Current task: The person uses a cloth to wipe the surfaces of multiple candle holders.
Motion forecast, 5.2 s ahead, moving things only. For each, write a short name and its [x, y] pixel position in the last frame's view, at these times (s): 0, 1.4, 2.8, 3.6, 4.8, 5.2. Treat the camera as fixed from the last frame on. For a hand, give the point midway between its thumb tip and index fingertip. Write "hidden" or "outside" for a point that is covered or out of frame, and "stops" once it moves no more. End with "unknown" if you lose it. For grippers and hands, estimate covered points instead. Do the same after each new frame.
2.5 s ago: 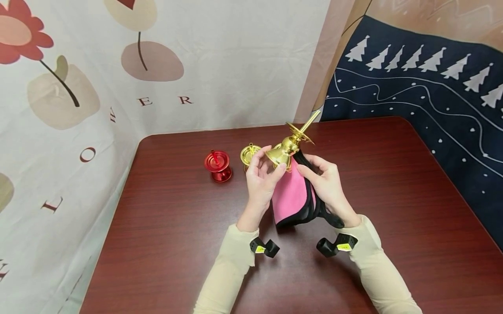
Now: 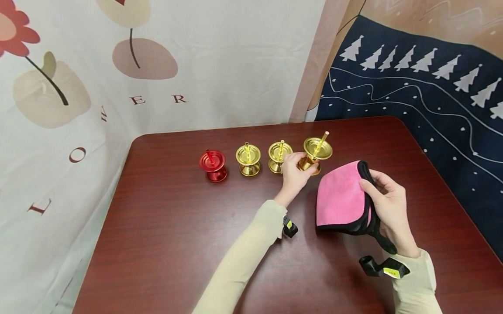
pink cloth with black trim: [346, 199] [356, 201] [352, 197] [345, 194] hidden [340, 194]
left hand: [308, 160] [311, 162] [292, 169] [270, 161] [276, 164] [277, 168]
right hand: [355, 176] [369, 181] [365, 177] [357, 175] unknown

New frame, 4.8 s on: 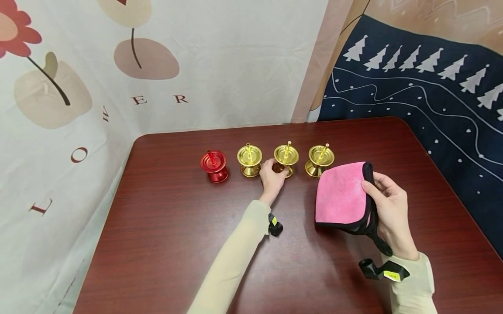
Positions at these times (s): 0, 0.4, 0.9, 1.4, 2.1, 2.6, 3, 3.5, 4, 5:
gold candle holder: [285, 160] [286, 162] [284, 167] [288, 173] [283, 174] [282, 175] stops
pink cloth with black trim: hidden [342, 197] [337, 196] [331, 190] [313, 185] [308, 178] [305, 179] [297, 180] [290, 179] [296, 175]
left hand: [278, 165] [279, 169] [277, 176] [279, 183] [272, 185] [269, 185] stops

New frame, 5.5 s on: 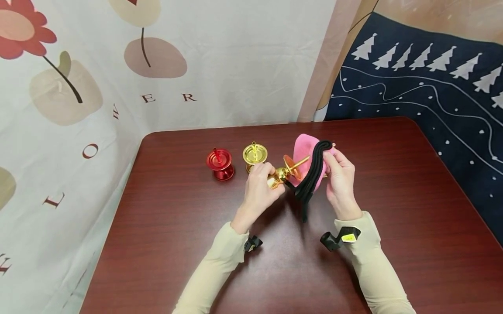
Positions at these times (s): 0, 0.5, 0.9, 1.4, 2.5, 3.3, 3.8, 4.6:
gold candle holder: [284, 173] [281, 166] [281, 169] [282, 169] [282, 170] [277, 167] [272, 165] [270, 165]
pink cloth with black trim: [310, 166] [299, 176] [296, 180] [299, 182] [301, 181] [298, 180] [289, 176] [299, 178]
left hand: [270, 181] [270, 175] [271, 176] [272, 176] [270, 177] [268, 174] [262, 173] [258, 173]
right hand: [317, 153] [301, 159] [296, 160] [299, 159] [307, 156] [292, 163] [282, 169] [291, 158]

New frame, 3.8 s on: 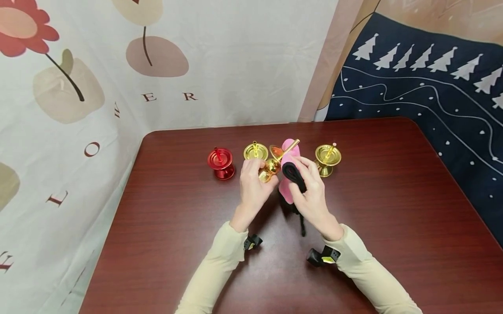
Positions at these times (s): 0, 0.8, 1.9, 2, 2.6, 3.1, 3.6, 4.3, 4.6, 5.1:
pink cloth with black trim: [291, 175] [300, 178] [297, 178] [299, 178] [297, 173] [303, 195] [297, 195] [292, 201] [283, 202] [284, 200]
right hand: [283, 168] [292, 158] [292, 167] [293, 166] [293, 161] [291, 172] [286, 168] [292, 174] [283, 176] [286, 171]

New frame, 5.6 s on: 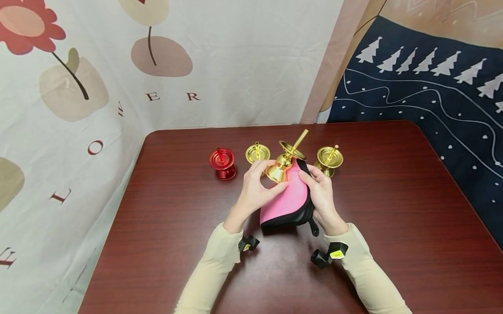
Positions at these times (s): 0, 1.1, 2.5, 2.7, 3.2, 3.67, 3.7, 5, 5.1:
gold candle holder: [285, 160] [281, 151] [275, 149] [273, 148] [274, 148] [283, 155] [284, 155] [278, 150] [277, 149]
pink cloth with black trim: [288, 199] [287, 192] [284, 196] [286, 192] [285, 189] [284, 196] [284, 196] [291, 185] [289, 189]
left hand: [276, 174] [265, 163] [257, 160] [255, 161] [255, 161] [264, 166] [264, 166] [261, 163] [261, 163]
right hand: [292, 170] [288, 170] [276, 169] [278, 168] [276, 169] [279, 162] [279, 162] [281, 166] [281, 168]

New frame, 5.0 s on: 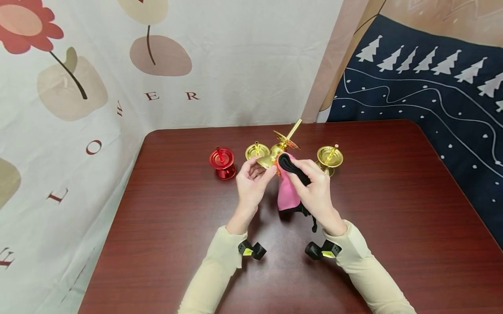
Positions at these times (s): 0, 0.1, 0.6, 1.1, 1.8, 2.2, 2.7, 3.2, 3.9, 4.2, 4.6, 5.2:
gold candle holder: [277, 150] [277, 149] [279, 151] [277, 153] [276, 159] [282, 159] [287, 157] [295, 156] stops
pink cloth with black trim: [291, 185] [289, 189] [290, 194] [292, 191] [295, 191] [301, 191] [317, 197] [329, 202] stops
left hand: [261, 163] [261, 162] [262, 162] [266, 165] [269, 170] [276, 168] [281, 164] [287, 162] [289, 163] [288, 164] [287, 165] [279, 169]
right hand: [281, 166] [281, 168] [284, 167] [286, 167] [284, 167] [294, 166] [315, 173] [329, 177] [334, 179] [333, 178] stops

